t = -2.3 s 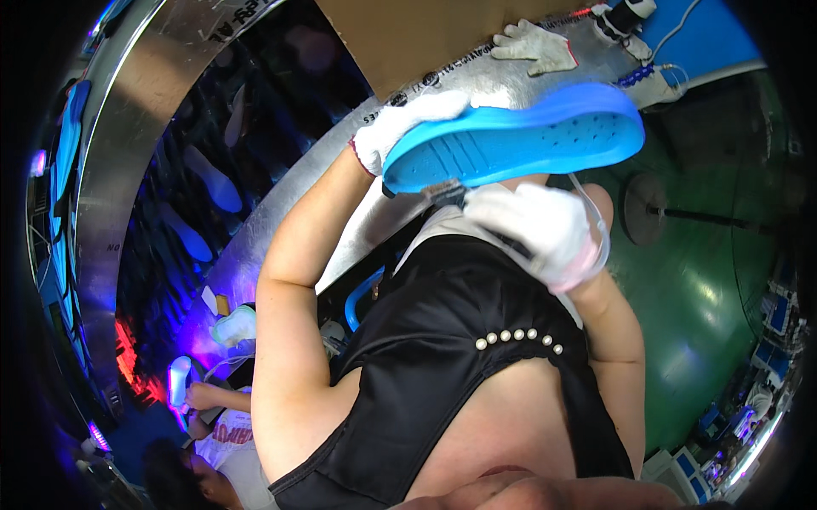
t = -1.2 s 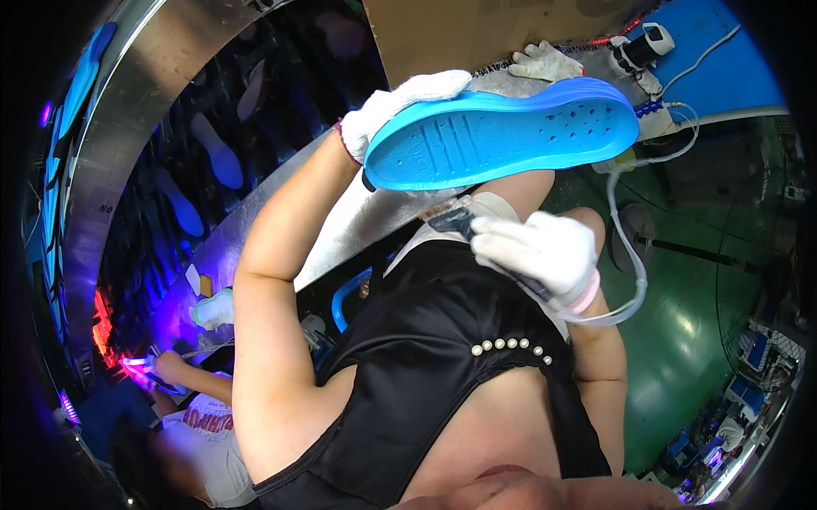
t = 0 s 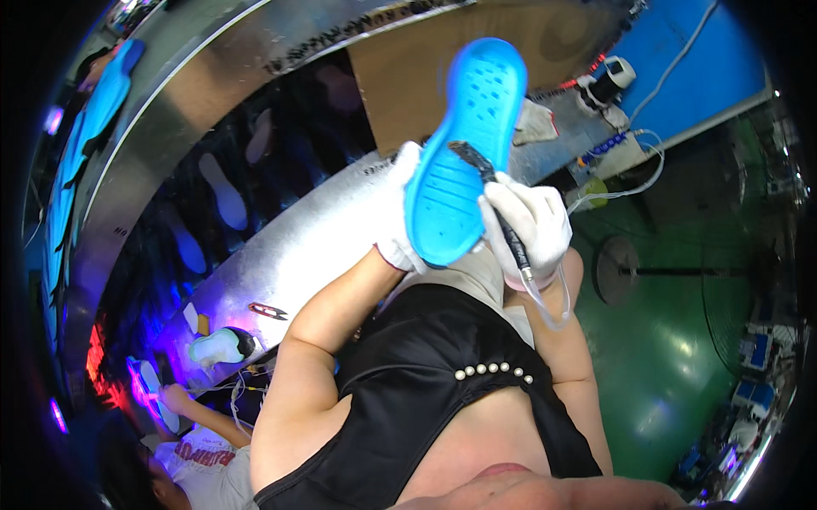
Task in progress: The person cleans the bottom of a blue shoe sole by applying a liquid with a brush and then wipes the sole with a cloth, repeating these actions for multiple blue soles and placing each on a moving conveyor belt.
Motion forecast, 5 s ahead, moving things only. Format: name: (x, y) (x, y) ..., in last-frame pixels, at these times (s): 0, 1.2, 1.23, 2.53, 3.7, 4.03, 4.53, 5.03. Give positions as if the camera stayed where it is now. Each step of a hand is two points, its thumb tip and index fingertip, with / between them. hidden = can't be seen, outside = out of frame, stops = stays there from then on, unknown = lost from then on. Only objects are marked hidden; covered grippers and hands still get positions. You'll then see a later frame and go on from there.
black brush with feed tube: (500, 210) (533, 203) (533, 205) (455, 244) (466, 260) (451, 288) (461, 280) (487, 281)
blue shoe sole: (465, 153) (90, 92) (90, 92) hidden hidden hidden hidden hidden
blue shoe sole: (110, 89) (134, 69) (138, 69) (457, 185) (449, 167) (475, 184) (484, 210) (472, 196)
left hand: (400, 142)/(479, 153) (142, 119)/(140, 103) (158, 119)/(157, 101) (398, 190)/(455, 181) (386, 163)/(468, 168) (406, 140)/(477, 166) (459, 158)/(486, 181) (428, 169)/(452, 146)
right hand: (488, 200)/(497, 187) (528, 210)/(534, 195) (532, 211)/(539, 197) (448, 245)/(452, 230) (458, 263)/(463, 247) (453, 292)/(446, 284) (469, 293)/(457, 276) (498, 285)/(478, 267)

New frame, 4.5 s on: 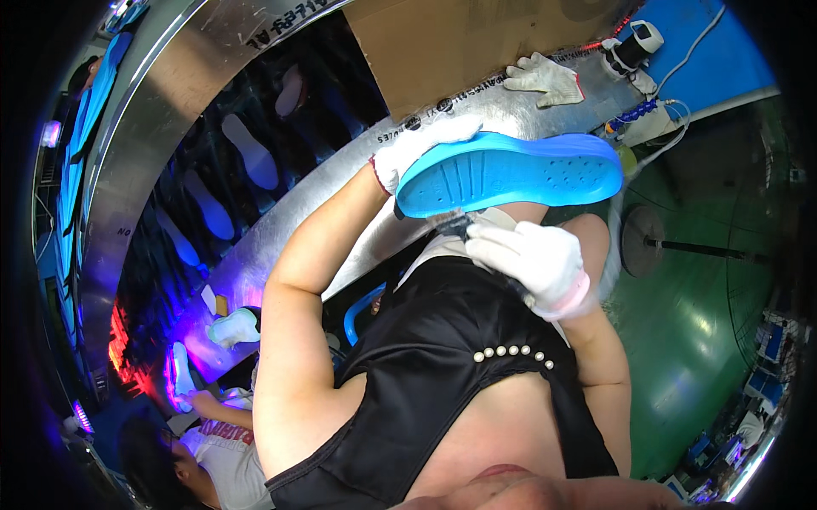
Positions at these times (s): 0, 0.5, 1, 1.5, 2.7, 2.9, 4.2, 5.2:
black brush with feed tube: (485, 251) (514, 253) (528, 250) (558, 213) (589, 166) (568, 165) (506, 204) (484, 259)
blue shoe sole: (508, 175) (495, 159) (480, 141) outside hidden hidden hidden hidden
blue shoe sole: hidden hidden hidden hidden (449, 133) (462, 160) (477, 138) (505, 163)
left hand: (479, 117)/(510, 142) (445, 131)/(469, 105) (436, 72)/(460, 97) outside (457, 228)/(456, 221) (448, 207)/(440, 170) (433, 134)/(495, 136) (472, 112)/(503, 138)
right hand: (494, 265)/(481, 248) (525, 258)/(503, 237) (527, 250)/(518, 234) (534, 228)/(546, 202) (595, 167)/(595, 159) (576, 167)/(571, 161) (495, 209)/(506, 192) (482, 258)/(474, 241)

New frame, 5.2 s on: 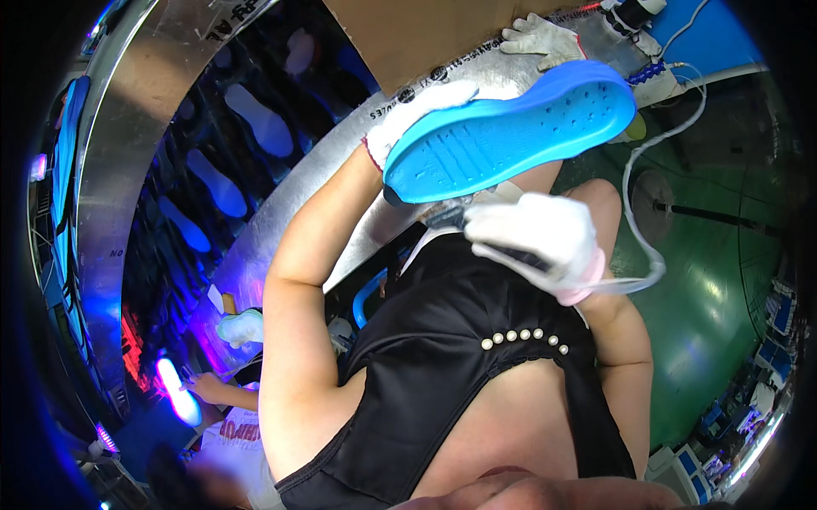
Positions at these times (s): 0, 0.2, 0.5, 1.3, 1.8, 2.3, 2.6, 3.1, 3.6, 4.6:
black brush with feed tube: (492, 242) (505, 237) (532, 208) (598, 179) (578, 219) (554, 187) (561, 154) (586, 128) (481, 123) (490, 222)
blue shoe sole: (508, 136) (504, 143) (498, 141) (475, 112) (372, 96) (54, 180) (44, 185) hidden hidden hidden
blue shoe sole: hidden hidden hidden hidden hidden hidden hidden (443, 110) (456, 113) (480, 95)
left hand: (468, 82)/(504, 108) (478, 90)/(513, 109) (462, 85)/(498, 102) (416, 76)/(442, 53) (291, 81)/(415, 88) unknown
right hand: (490, 241)/(480, 223) (505, 238)/(495, 220) (527, 227)/(515, 203) (577, 190)/(573, 171) (555, 237)/(570, 211) (536, 200)/(540, 174) (562, 163)/(561, 146) (591, 127)/(589, 117) (460, 121)/(469, 116) (481, 222)/(485, 205)

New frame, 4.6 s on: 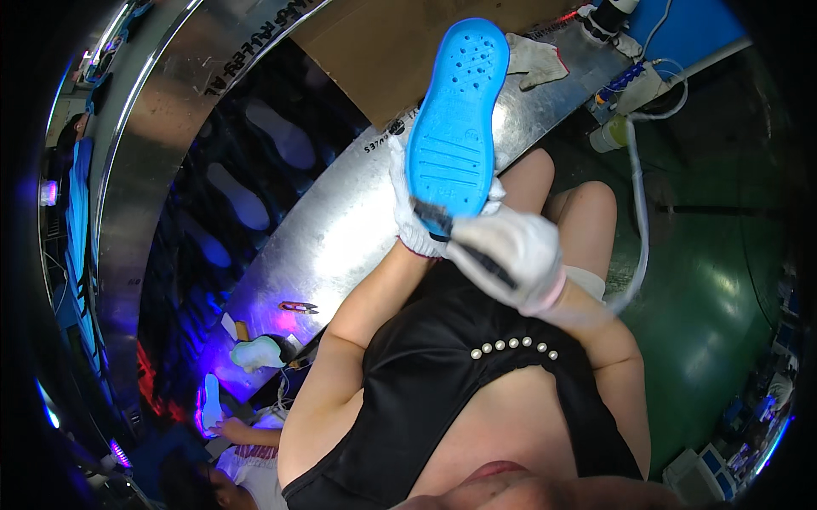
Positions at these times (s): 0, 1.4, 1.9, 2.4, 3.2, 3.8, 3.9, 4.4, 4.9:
black brush with feed tube: (470, 247) (526, 233) (559, 236) (554, 181) (571, 163) (492, 196) (511, 224) (488, 217) (522, 199)
blue shoe sole: (456, 125) (474, 156) (355, 81) hidden hidden hidden hidden hidden hidden
blue shoe sole: hidden hidden (67, 216) (67, 216) (455, 146) (460, 144) (460, 146) (479, 134) (482, 125)
left hand: (384, 143)/(471, 128) (411, 122)/(435, 113) (227, 100)/(343, 58) (91, 187)/(73, 166) (471, 229)/(470, 222) (423, 157)/(479, 151) (417, 159)/(477, 155) (428, 149)/(503, 149) (412, 116)/(488, 115)
right hand: (462, 248)/(462, 232) (527, 237)/(516, 224) (535, 246)/(545, 224) (542, 193)/(545, 171) (576, 162)/(577, 151) (473, 193)/(480, 187) (487, 216)/(494, 206) (483, 219)/(479, 209) (500, 213)/(503, 190)

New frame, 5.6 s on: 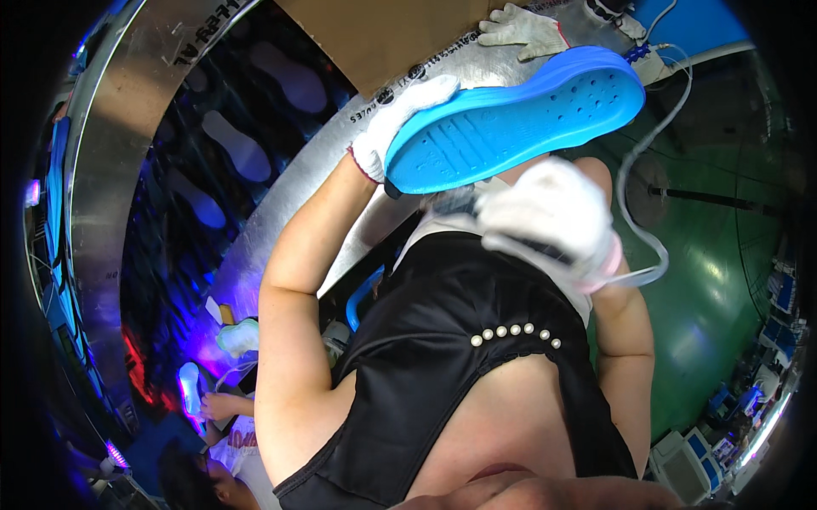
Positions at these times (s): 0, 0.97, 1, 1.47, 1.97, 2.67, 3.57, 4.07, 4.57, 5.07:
black brush with feed tube: (504, 235) (558, 205) (564, 204) (531, 136) (493, 162) (543, 142) (574, 127) (504, 90) (486, 144) (529, 128)
blue shoe sole: (511, 125) (488, 99) (489, 99) (475, 72) (435, 74) hidden hidden hidden hidden hidden
blue shoe sole: hidden hidden hidden hidden hidden (52, 165) (389, 87) (461, 104) (480, 109) (482, 104)
left hand: (447, 67)/(496, 95) (414, 66)/(441, 62) (415, 63)/(441, 60) (394, 75)/(486, 72) (367, 85)/(449, 63) unknown
right hand: (495, 243)/(493, 222) (568, 193)/(551, 178) (568, 197)/(551, 182) (518, 131)/(522, 116) (480, 158)/(480, 133) (545, 147)/(554, 123) (580, 127)/(577, 120) (494, 86)/(507, 103) (479, 139)/(484, 124) (498, 143)/(506, 125)

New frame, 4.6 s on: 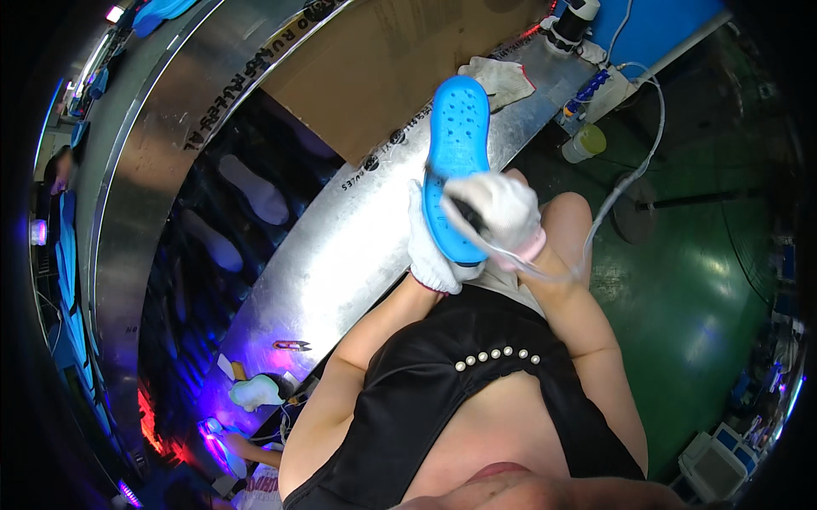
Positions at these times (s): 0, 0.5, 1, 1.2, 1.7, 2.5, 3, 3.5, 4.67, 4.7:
black brush with feed tube: (462, 208) (498, 189) (497, 197) (490, 237) (478, 286) (503, 271) (537, 245) (487, 203) (506, 190) (507, 192)
blue shoe sole: (457, 168) (457, 164) (440, 151) (431, 149) (487, 175) (469, 183) (453, 160) (450, 144) (62, 257) (62, 260)
left hand: (422, 185)/(467, 168) (429, 187)/(468, 159) (371, 174)/(438, 143) (368, 164)/(454, 143) (413, 135)/(480, 155) (425, 175)/(439, 136) (379, 125)/(421, 125) (368, 141)/(453, 124) (79, 279)/(68, 263) (77, 279)/(69, 268)
right hand: (455, 203)/(458, 190) (471, 206)/(476, 190) (476, 220)/(477, 203) (472, 234)/(474, 217) (479, 281)/(463, 273) (505, 263)/(490, 253) (538, 240)/(528, 227) (478, 204)/(481, 190) (501, 200)/(506, 177) (501, 201)/(506, 178)

